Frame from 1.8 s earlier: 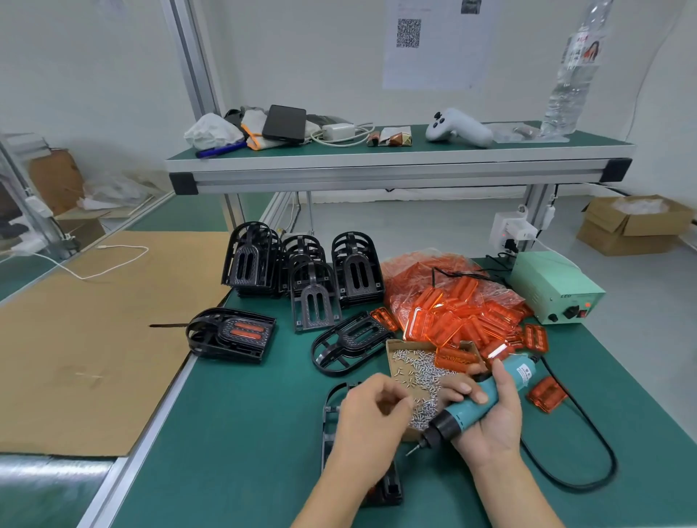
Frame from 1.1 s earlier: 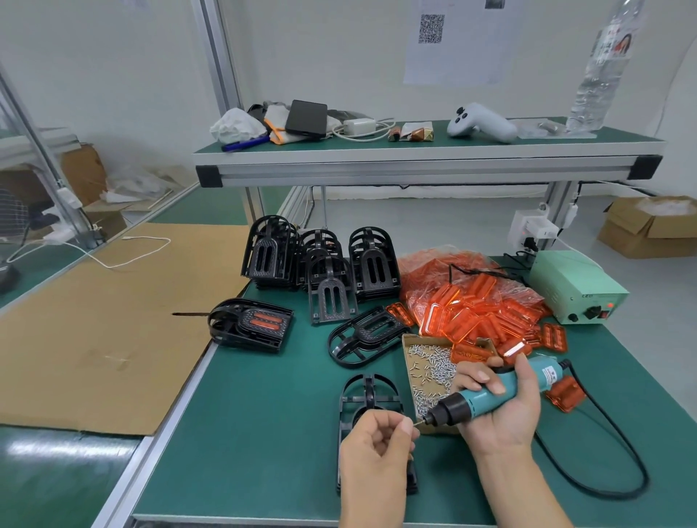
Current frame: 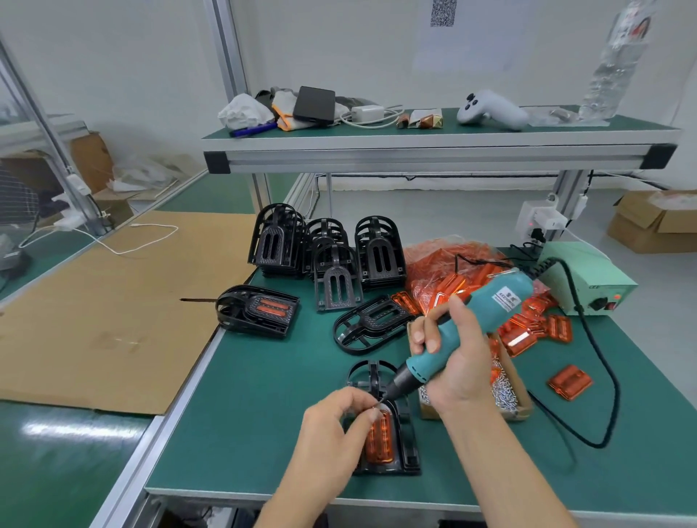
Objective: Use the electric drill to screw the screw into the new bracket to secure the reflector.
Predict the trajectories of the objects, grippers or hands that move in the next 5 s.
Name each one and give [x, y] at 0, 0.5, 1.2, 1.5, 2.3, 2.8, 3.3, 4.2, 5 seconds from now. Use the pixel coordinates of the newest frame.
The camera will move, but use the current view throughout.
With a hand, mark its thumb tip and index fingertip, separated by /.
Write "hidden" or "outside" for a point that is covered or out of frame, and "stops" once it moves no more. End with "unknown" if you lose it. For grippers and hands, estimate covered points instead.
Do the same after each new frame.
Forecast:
teal electric screwdriver: [461, 330] [412, 327] [391, 327] [391, 326] [447, 310] [502, 386] [500, 387] [497, 375] [482, 361]
left hand: [377, 412]/[381, 407] [381, 412]/[379, 408] [378, 419]/[377, 410] [390, 448]/[384, 440] [395, 472]/[390, 457] [437, 383]/[437, 380] [435, 384]/[434, 375] [406, 430]/[406, 438] [393, 421]/[401, 433]
right hand: [439, 299]/[432, 322] [381, 313]/[386, 343] [359, 319]/[368, 349] [359, 321]/[369, 346] [412, 297]/[409, 313] [515, 346]/[496, 357] [509, 345]/[492, 357] [510, 332]/[493, 347] [486, 325]/[469, 342]

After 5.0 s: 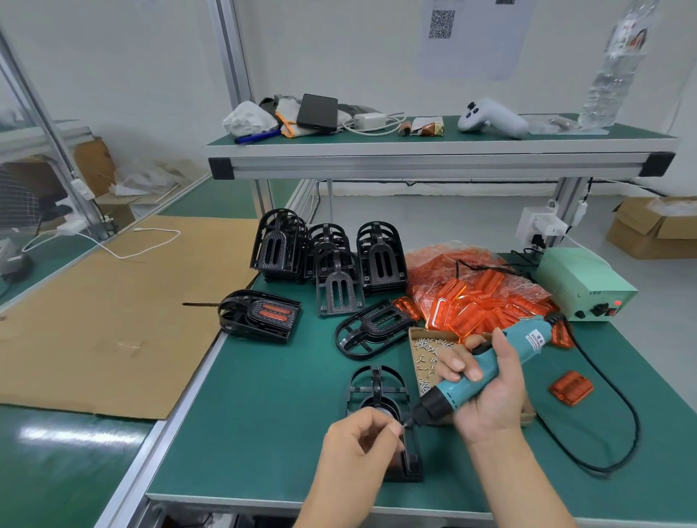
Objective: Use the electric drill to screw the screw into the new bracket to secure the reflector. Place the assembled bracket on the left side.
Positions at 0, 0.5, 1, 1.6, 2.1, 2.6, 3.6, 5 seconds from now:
teal electric screwdriver: [485, 367] [486, 367] [433, 360] [404, 368] [393, 370] [392, 379] [500, 386] [496, 387]
black plastic bracket with orange reflector: [383, 422] [383, 422] [382, 424] [381, 425] [381, 426] [381, 426] [382, 424] [293, 365]
left hand: [396, 426]/[404, 438] [393, 425]/[400, 440] [392, 461]/[386, 453] [388, 462]/[381, 460] [387, 467]/[378, 459] [387, 471]/[378, 463] [433, 495]/[399, 460] [259, 375]/[261, 372]
right hand: [488, 330]/[471, 347] [491, 328]/[476, 345] [395, 344]/[398, 366] [368, 354]/[375, 380] [359, 360]/[375, 389] [358, 379]/[362, 392] [513, 348]/[496, 358] [500, 348]/[483, 359]

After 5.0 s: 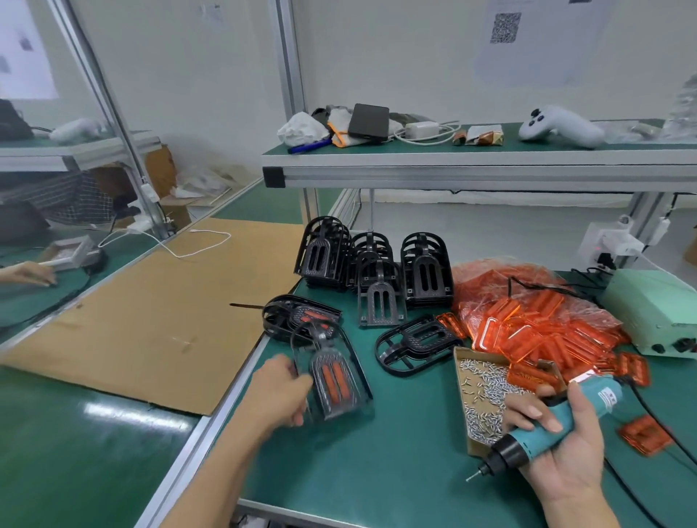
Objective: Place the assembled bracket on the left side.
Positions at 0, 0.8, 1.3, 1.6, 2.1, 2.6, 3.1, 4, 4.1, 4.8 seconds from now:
black plastic bracket with orange reflector: [332, 376] [306, 314] stops
black plastic bracket: [321, 251] [321, 251] [321, 251] [321, 251] [342, 283] [369, 326] [410, 389] [422, 445] stops
left hand: [299, 383]/[301, 379] [298, 330]/[252, 320] [296, 304]/[255, 293] unknown

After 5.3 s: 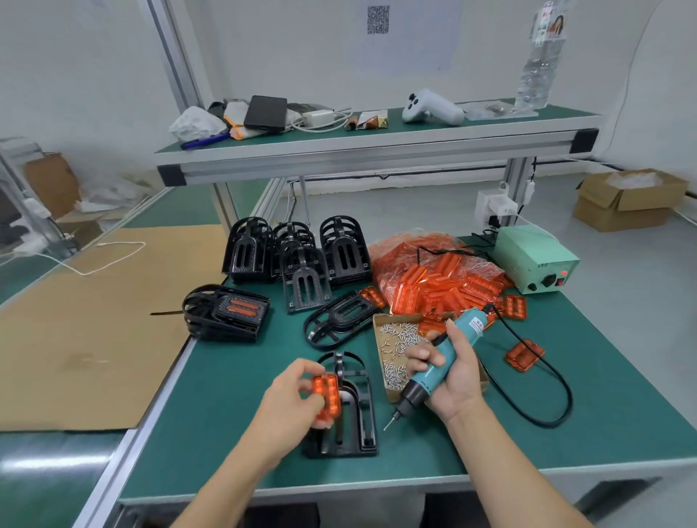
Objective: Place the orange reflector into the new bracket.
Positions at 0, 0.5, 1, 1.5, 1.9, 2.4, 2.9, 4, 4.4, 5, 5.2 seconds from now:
orange reflector: [326, 396] [336, 411] [336, 421] [332, 421] [334, 420] [336, 421] [313, 399] [334, 419] [337, 424] [337, 425] [337, 431]
left hand: [312, 400]/[325, 375] [322, 398]/[329, 393] [331, 400]/[336, 393] [333, 442]/[341, 411] [338, 442]/[344, 412] [345, 443]/[349, 409] [331, 407]/[317, 377] [355, 438]/[343, 416] [349, 448]/[348, 412] [343, 442]/[345, 421] [354, 395]/[351, 392]

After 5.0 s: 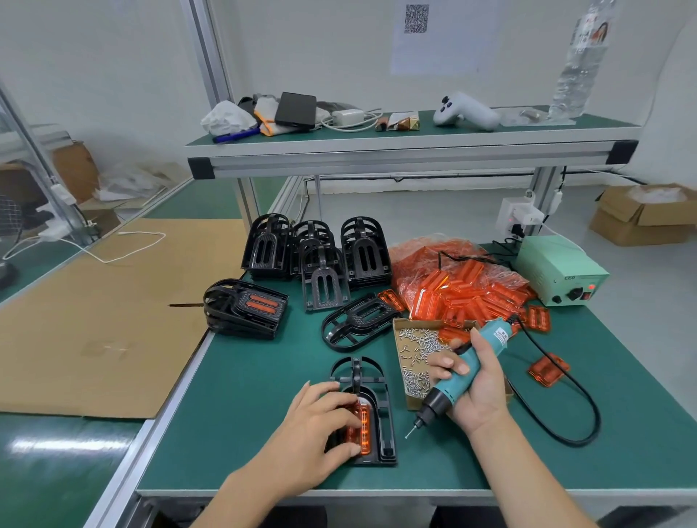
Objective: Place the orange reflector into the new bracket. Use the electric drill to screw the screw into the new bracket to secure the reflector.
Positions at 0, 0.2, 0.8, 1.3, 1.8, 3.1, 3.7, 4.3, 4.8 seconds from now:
teal electric screwdriver: [464, 371] [464, 372] [466, 372] [470, 371] [458, 364] [388, 325] [373, 322] [365, 322] [361, 328]
small silver screw: hidden hidden hidden [402, 379] [383, 408] hidden hidden hidden hidden
left hand: [363, 446]/[364, 425] [376, 399]/[372, 397] [420, 368]/[420, 369] [402, 382]/[399, 378] [378, 410]/[386, 410] [367, 402]/[364, 398] [361, 407]/[361, 406] [358, 411]/[356, 401] [362, 444]/[356, 432]
right hand: [467, 330]/[455, 347] [467, 330]/[456, 347] [471, 330]/[458, 347] [479, 330]/[465, 346] [472, 323]/[458, 341] [361, 304]/[361, 325] [345, 305]/[347, 327] [335, 313]/[342, 334] [330, 324]/[342, 349]

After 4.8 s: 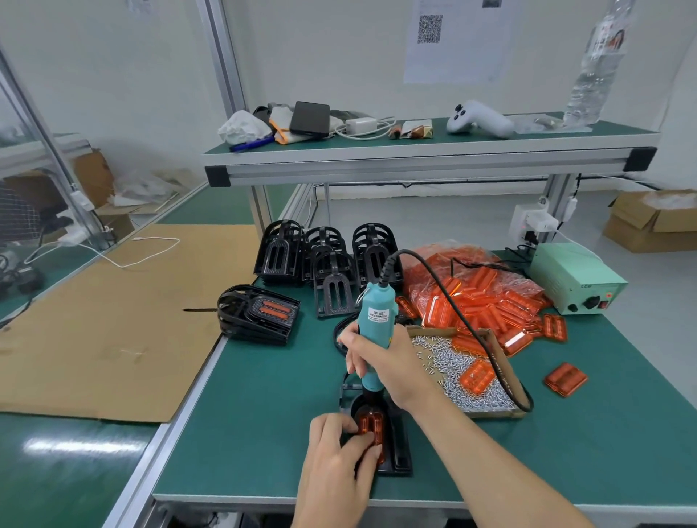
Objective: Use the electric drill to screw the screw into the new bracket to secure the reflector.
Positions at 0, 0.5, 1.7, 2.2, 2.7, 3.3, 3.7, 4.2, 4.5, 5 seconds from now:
teal electric screwdriver: [376, 335] [401, 311] [477, 380] [475, 373] [462, 366] [458, 356] [422, 346] [386, 358] [387, 361] [374, 367]
small silver screw: hidden hidden hidden [394, 404] [384, 406] [379, 404] [371, 432] hidden hidden hidden
left hand: [376, 453]/[369, 441] [378, 449]/[373, 442] [431, 375]/[426, 369] [392, 404]/[390, 404] [381, 411]/[383, 403] [373, 399]/[382, 409] [373, 446]/[374, 441] [378, 461]/[372, 454] stops
right hand: [345, 332]/[357, 357] [366, 302]/[371, 323] [485, 339]/[468, 354] [490, 335]/[476, 349] [475, 328]/[461, 344] [465, 318]/[452, 336] [390, 321]/[392, 341] [353, 344]/[362, 375] [353, 350]/[362, 378] [339, 362]/[360, 392]

